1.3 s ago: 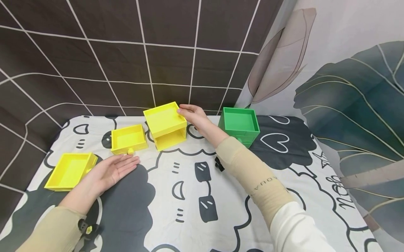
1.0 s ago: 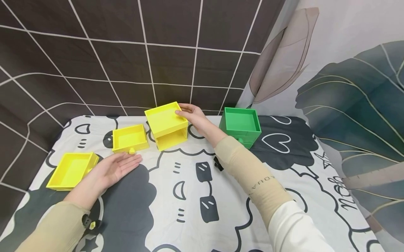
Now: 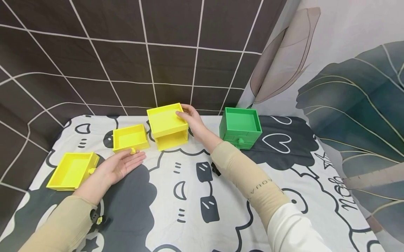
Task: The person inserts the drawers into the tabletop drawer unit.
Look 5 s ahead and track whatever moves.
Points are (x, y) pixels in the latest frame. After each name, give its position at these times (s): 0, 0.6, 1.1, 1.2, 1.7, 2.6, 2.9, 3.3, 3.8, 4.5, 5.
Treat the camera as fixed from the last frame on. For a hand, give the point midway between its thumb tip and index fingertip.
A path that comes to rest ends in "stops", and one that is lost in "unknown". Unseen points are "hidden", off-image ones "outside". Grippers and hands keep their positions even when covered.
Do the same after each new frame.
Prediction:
yellow drawer with knob: (131, 139) (130, 138) (128, 139) (126, 139) (122, 141) (132, 151) (139, 153) (148, 154) (156, 154) (163, 152) (164, 151)
left hand: (138, 149) (138, 148) (132, 148) (130, 149) (127, 153) (134, 168) (141, 170) (151, 172) (161, 171) (169, 168) (171, 166)
right hand: (180, 109) (183, 111) (184, 115) stops

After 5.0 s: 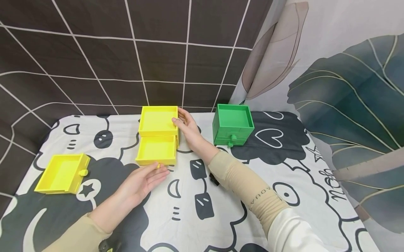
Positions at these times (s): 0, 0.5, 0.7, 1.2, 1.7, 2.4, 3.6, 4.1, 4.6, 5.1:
yellow drawer with knob: (157, 150) (158, 148) (157, 148) (157, 146) (159, 144) (160, 142) (159, 138) stops
left hand: (164, 165) (165, 163) (164, 163) (164, 159) (165, 155) (165, 148) (164, 140) stops

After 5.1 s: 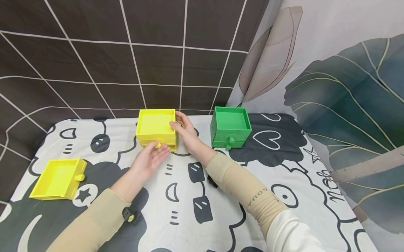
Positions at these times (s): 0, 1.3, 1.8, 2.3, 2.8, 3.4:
left hand: (162, 143) (153, 161) (145, 167) (134, 169) (119, 169) (100, 171)

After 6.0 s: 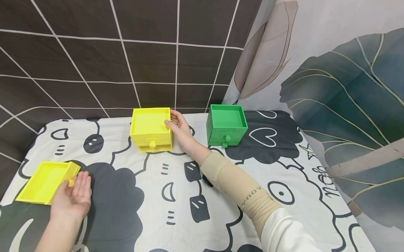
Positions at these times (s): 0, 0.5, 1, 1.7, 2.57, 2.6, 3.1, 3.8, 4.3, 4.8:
yellow drawer with knob: hidden hidden (63, 177) (90, 170) (112, 168) (114, 168) (124, 167) (139, 164) (149, 162) (153, 160)

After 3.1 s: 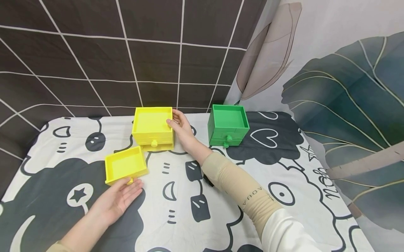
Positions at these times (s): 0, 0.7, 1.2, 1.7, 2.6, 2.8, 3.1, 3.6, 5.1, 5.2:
yellow drawer with knob: (126, 165) (141, 163) (151, 161) (155, 159) (155, 158) (155, 158) (155, 157) (154, 156) (155, 150) (155, 150)
left hand: (134, 180) (149, 179) (158, 176) (162, 175) (162, 173) (163, 173) (163, 172) (161, 169) (163, 157) (163, 156)

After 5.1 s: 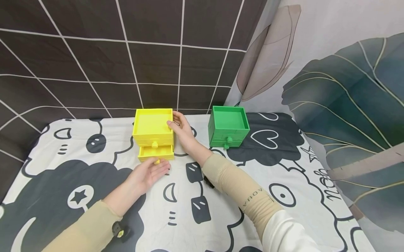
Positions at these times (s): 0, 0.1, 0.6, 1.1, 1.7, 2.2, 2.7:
left hand: (164, 158) (164, 157) (163, 151) (161, 149) stops

